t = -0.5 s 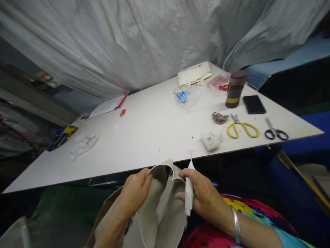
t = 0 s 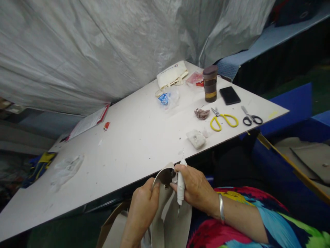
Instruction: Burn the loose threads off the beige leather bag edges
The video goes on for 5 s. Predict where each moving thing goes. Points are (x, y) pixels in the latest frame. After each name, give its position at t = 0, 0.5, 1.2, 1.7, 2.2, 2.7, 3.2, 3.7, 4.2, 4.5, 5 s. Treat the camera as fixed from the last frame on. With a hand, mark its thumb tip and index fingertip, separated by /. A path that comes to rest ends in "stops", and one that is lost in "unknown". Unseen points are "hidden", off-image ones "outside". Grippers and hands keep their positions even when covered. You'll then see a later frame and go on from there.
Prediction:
beige leather bag piece: (169, 210) (168, 207) (163, 209) (167, 206) (173, 203) (188, 195) (189, 182) (190, 178) (193, 176) (193, 178) (194, 180)
white thread burner pen: (181, 184) (187, 183) (170, 181) (184, 180) (204, 179) (215, 173) (231, 151) (223, 133) (219, 133) (217, 133) (219, 142)
left hand: (157, 183)/(160, 189) (153, 184)/(154, 193) (133, 171)/(135, 175) (174, 175)/(178, 168) (190, 179)/(194, 172) (202, 168)/(199, 169) (196, 158)/(195, 162) (195, 156)/(194, 160) (198, 156)/(198, 159) stops
right hand: (175, 185)/(174, 173) (179, 176)/(179, 170) (165, 171)/(160, 167) (178, 171)/(175, 168) (195, 171)/(195, 168) (202, 167)/(205, 164) (219, 145)/(215, 142) (209, 133)/(210, 135) (206, 133)/(206, 136) (205, 134)/(206, 136) (206, 144)/(206, 148)

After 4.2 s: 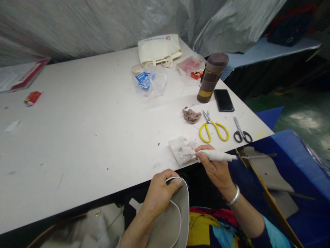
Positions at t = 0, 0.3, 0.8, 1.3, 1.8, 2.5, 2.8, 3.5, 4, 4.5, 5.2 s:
beige leather bag piece: (171, 218) (172, 219) (172, 223) (173, 225) (175, 225) (169, 225) (167, 225) (167, 225) (167, 227) (166, 228) (168, 238)
white thread burner pen: (217, 156) (214, 155) (213, 169) (210, 171) (205, 170) (222, 158) (216, 154) (212, 165) (205, 169) (204, 175) (223, 205)
left hand: (182, 181)/(181, 184) (182, 181)/(181, 184) (182, 183)/(181, 185) (183, 184)/(181, 188) (184, 188)/(181, 189) (180, 183)/(176, 186) (178, 183)/(174, 184) (178, 185)/(174, 186) (178, 187)/(175, 187) (177, 184)/(174, 184) (179, 191)/(175, 191)
right hand: (198, 152)/(197, 154) (197, 153)/(196, 153) (196, 168)/(194, 172) (193, 171)/(192, 175) (188, 172)/(187, 176) (204, 152)/(201, 154) (199, 150)/(197, 155) (195, 163)/(194, 168) (187, 170)/(188, 177) (186, 176)/(186, 180) (195, 200)/(192, 192)

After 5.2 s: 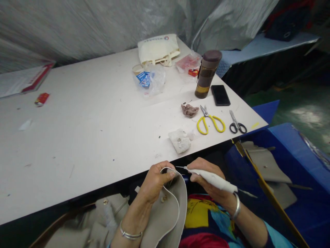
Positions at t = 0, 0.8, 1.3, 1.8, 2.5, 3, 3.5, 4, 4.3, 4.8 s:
beige leather bag piece: (168, 211) (167, 221) (142, 244) outside (112, 214) (120, 215) (119, 220) (117, 238) outside outside
white thread burner pen: (214, 180) (217, 178) (217, 184) (216, 197) (158, 194) (155, 203) (153, 212) (159, 209) (163, 219) (174, 196)
left hand: (178, 174)/(175, 175) (177, 180)/(176, 180) (143, 186)/(141, 183) outside (73, 236)/(64, 234) (83, 230)/(80, 228) (85, 230)/(82, 229) outside (91, 232)/(92, 213) (153, 198)/(166, 184)
right hand: (191, 178)/(188, 172) (195, 170)/(192, 167) (193, 176)/(188, 167) (193, 184)/(187, 173) (148, 189)/(146, 176) (155, 192)/(143, 190) (155, 201)/(137, 203) (152, 201)/(142, 198) (146, 213)/(144, 203) (159, 190)/(161, 178)

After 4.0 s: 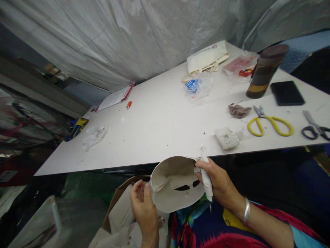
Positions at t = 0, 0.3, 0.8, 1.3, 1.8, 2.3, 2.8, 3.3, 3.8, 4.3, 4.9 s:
beige leather bag piece: (176, 185) (176, 201) (184, 194) (175, 183) (213, 188) (215, 184) (215, 187) (217, 190) (217, 192) (214, 191) (212, 184)
white thread burner pen: (206, 179) (211, 183) (220, 174) (260, 169) (269, 146) (263, 139) (268, 141) (260, 156) (251, 155) (262, 156) (263, 136)
left hand: (146, 184)/(142, 181) (165, 172)/(165, 163) (202, 169)/(213, 163) (176, 149)/(173, 150) (224, 161)/(220, 161) (224, 161)/(222, 163) (224, 163)/(222, 164) (228, 165)/(225, 166) (228, 169)/(227, 171) (224, 167)/(223, 169) (219, 157)/(214, 159)
right hand: (200, 174)/(194, 166) (196, 177)/(198, 166) (206, 166)/(209, 157) (239, 155)/(235, 145) (248, 139)/(246, 141) (243, 136)/(242, 138) (244, 136)/(245, 139) (237, 153)/(236, 157) (233, 154)/(235, 160) (241, 151)/(239, 158) (243, 133)/(243, 138)

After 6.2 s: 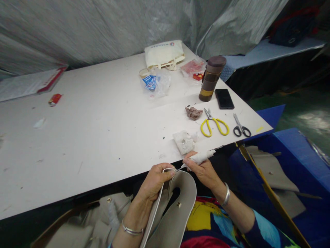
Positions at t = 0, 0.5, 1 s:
beige leather bag piece: (172, 209) (171, 210) (172, 219)
white thread burner pen: (200, 158) (203, 185) (215, 191)
left hand: (179, 172)/(174, 172) (176, 172)/(172, 170) (178, 179)/(175, 179)
right hand: (184, 159)/(185, 164) (182, 182)/(181, 180) (197, 177)/(192, 168)

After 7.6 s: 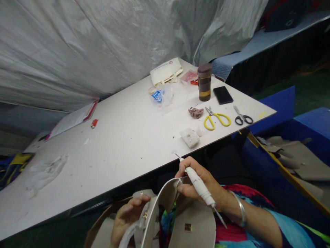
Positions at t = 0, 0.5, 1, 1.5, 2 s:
white thread burner pen: (199, 185) (198, 198) (199, 185) (219, 175) (223, 142)
beige leather bag piece with clasp: (178, 219) (174, 222) (180, 214) (172, 203) hidden
right hand: (180, 191)/(182, 178) (179, 200)/(180, 192) (185, 181)/(187, 178) (201, 165)/(197, 159) (208, 138)/(207, 139)

